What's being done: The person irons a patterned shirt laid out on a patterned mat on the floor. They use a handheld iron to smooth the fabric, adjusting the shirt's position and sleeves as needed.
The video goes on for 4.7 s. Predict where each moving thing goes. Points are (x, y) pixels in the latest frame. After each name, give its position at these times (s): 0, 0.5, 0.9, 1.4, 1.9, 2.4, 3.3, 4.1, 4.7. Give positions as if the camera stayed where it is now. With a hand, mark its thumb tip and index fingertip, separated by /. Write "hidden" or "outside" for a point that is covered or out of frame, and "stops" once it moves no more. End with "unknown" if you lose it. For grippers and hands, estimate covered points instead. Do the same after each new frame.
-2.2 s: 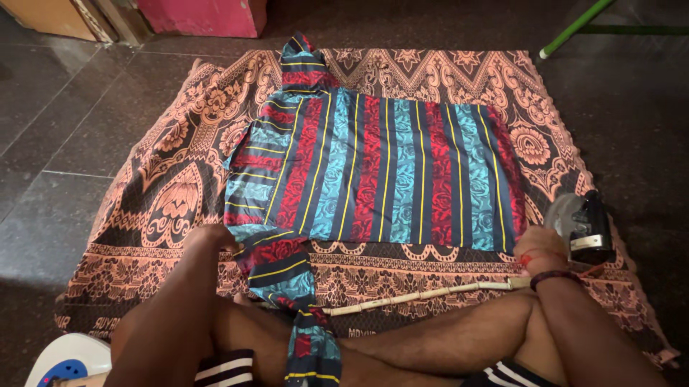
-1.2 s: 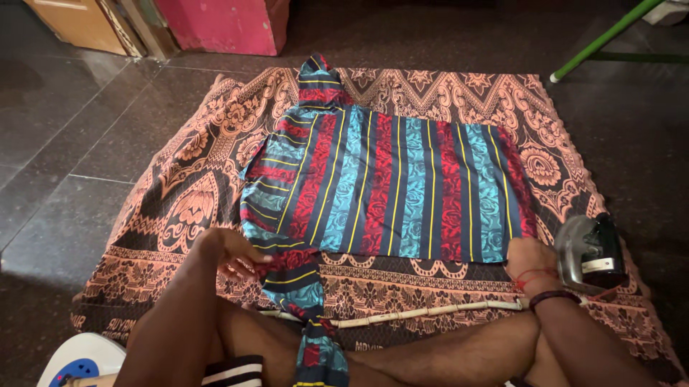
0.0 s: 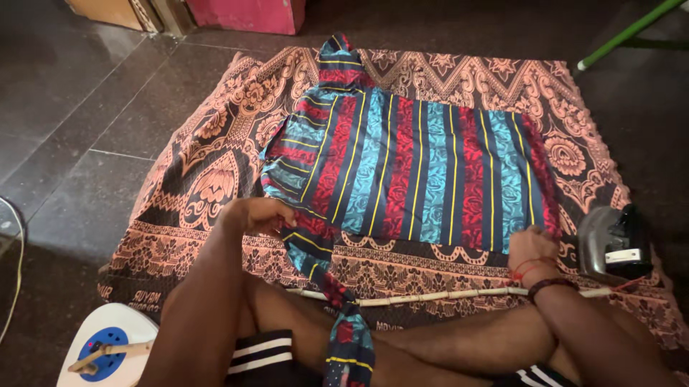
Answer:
striped blue and red shirt: (404, 172) (396, 174) (401, 173) (400, 189) (406, 172) (402, 173) (405, 169) (387, 170) (398, 174)
left hand: (292, 222)/(294, 223) (293, 221)/(293, 224) (276, 244)/(276, 240) (257, 233)/(254, 237) (264, 166)/(265, 172) (283, 154)/(289, 162) (293, 177)/(293, 177) (317, 208)/(315, 219) (290, 151)/(306, 149)
right hand: (520, 248)/(521, 240) (531, 245)/(529, 244) (546, 236)/(544, 240) (559, 264)/(557, 261) (557, 235)/(553, 230) (532, 205)/(528, 198) (535, 211)/(543, 210) (315, 284)/(325, 284) (473, 134)/(468, 130)

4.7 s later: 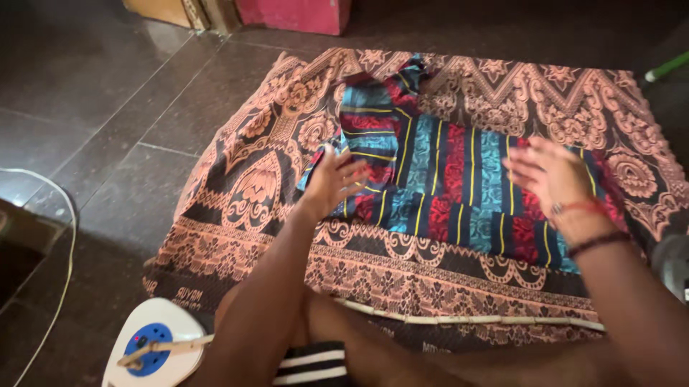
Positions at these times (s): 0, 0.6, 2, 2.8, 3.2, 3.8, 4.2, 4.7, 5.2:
striped blue and red shirt: (452, 188) (447, 184) (464, 177) stops
black and silver corded iron: (674, 267) (674, 267) (681, 278) (645, 204) (477, 215) (471, 221) (454, 214) (457, 218) (457, 225)
left hand: (338, 156)/(353, 154) (315, 196)/(293, 188) (400, 254)/(410, 216) (387, 227)/(375, 184) (389, 234)/(368, 185) (401, 229)/(399, 192) (398, 231)/(392, 189) (381, 217)/(384, 187) (379, 216)/(385, 188)
right hand: (540, 151)/(533, 145) (593, 226)/(606, 217) (686, 266)/outside (642, 208)/(654, 195) (474, 213)/(471, 194) (468, 214)/(462, 197) (450, 209)/(445, 194) (447, 208)/(445, 196) (449, 214)/(445, 196)

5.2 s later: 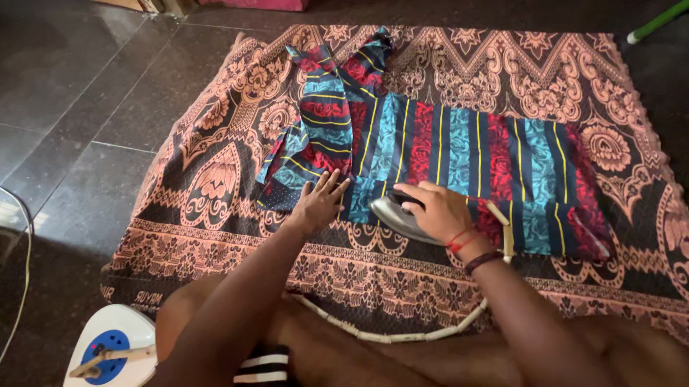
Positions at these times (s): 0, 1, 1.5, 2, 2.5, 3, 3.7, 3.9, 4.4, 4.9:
black and silver corded iron: (409, 216) (498, 213) (548, 224) (549, 214) (540, 216) (531, 229) (483, 211) (471, 217) (442, 220) (406, 218)
left hand: (344, 208)/(348, 179) (360, 228)/(367, 194) (359, 229)/(366, 196) (382, 245)/(386, 208) (380, 246)/(387, 208) (373, 235)/(380, 200) (362, 211)/(361, 182) (358, 207)/(359, 180) (352, 205)/(359, 182) (335, 198)/(332, 171)
right hand: (406, 203)/(401, 184) (496, 191)/(497, 173) (556, 200)/(569, 193) (561, 198)/(564, 186) (545, 197)/(553, 193) (525, 208)/(533, 204) (475, 191)/(485, 191) (464, 200)/(469, 193) (434, 208)/(441, 198) (398, 203)/(406, 193)

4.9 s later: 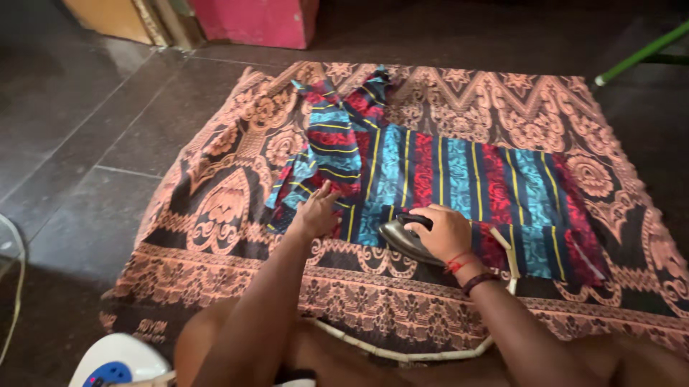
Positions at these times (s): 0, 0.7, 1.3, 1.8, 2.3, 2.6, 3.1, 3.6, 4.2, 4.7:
black and silver corded iron: (413, 238) (366, 228) (353, 223) (342, 224) (333, 221) (332, 218) (307, 216) (296, 221) (296, 225) (362, 228)
left hand: (341, 220)/(337, 194) (280, 221)/(273, 214) (275, 218)/(275, 224) (275, 223)/(268, 228) (274, 226)/(269, 227) (274, 228)/(267, 231) (272, 232)/(271, 235) (263, 216)/(270, 225) (268, 215)/(266, 228) (271, 233)/(258, 230)
right hand: (406, 224)/(413, 214) (356, 215)/(362, 205) (345, 211)/(350, 202) (334, 212)/(340, 203) (324, 211)/(330, 201) (322, 200)/(330, 193) (298, 203)/(304, 192) (284, 211)/(289, 199) (291, 215)/(296, 203) (349, 205)/(367, 206)

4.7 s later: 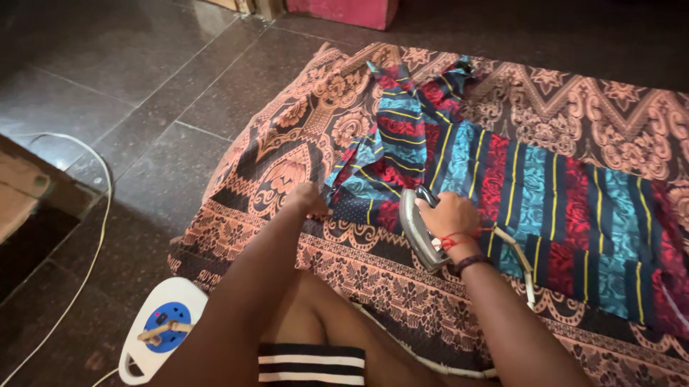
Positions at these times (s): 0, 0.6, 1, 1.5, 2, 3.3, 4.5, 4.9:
striped blue and red shirt: (493, 199) (493, 199) (493, 199) (493, 199) (493, 199) (493, 197) (475, 193) (468, 192)
black and silver corded iron: (424, 227) (480, 259) (545, 272) (665, 298) outside outside stops
left hand: (329, 213)/(316, 209) (325, 202)/(321, 197) (324, 199)/(321, 194) (321, 197)/(311, 197) (321, 205)/(308, 203) (335, 183)/(327, 182) (363, 169)/(366, 166) (355, 164)/(360, 164)
right hand: (416, 202)/(434, 206) (460, 224)/(479, 237) (520, 233)/(537, 249) (625, 261)/(647, 281) outside (560, 266)/(603, 249) (366, 151)/(362, 130) (385, 135)/(386, 132)

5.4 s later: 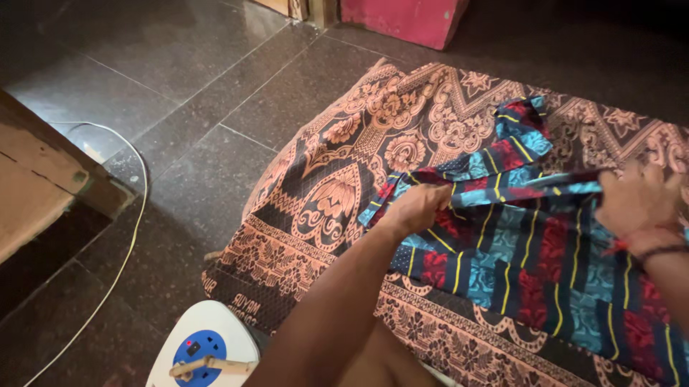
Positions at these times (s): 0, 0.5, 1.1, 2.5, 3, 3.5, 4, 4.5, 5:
striped blue and red shirt: (544, 239) (563, 263) (555, 266) (563, 270) (576, 276) (567, 265) (575, 267) (584, 278) (594, 290)
left hand: (434, 210)/(440, 207) (451, 262)/(463, 259) (483, 283)/(477, 282) (510, 241)/(502, 217) (395, 269)/(382, 259) (385, 267)/(375, 257) (373, 263)/(367, 255) (433, 248)/(422, 237) (498, 326)/(515, 306)
right hand: (608, 200)/(612, 190) outside outside outside (590, 295)/(587, 284) (524, 236)/(521, 237) (517, 230)/(524, 230) (605, 351)/(616, 316) outside

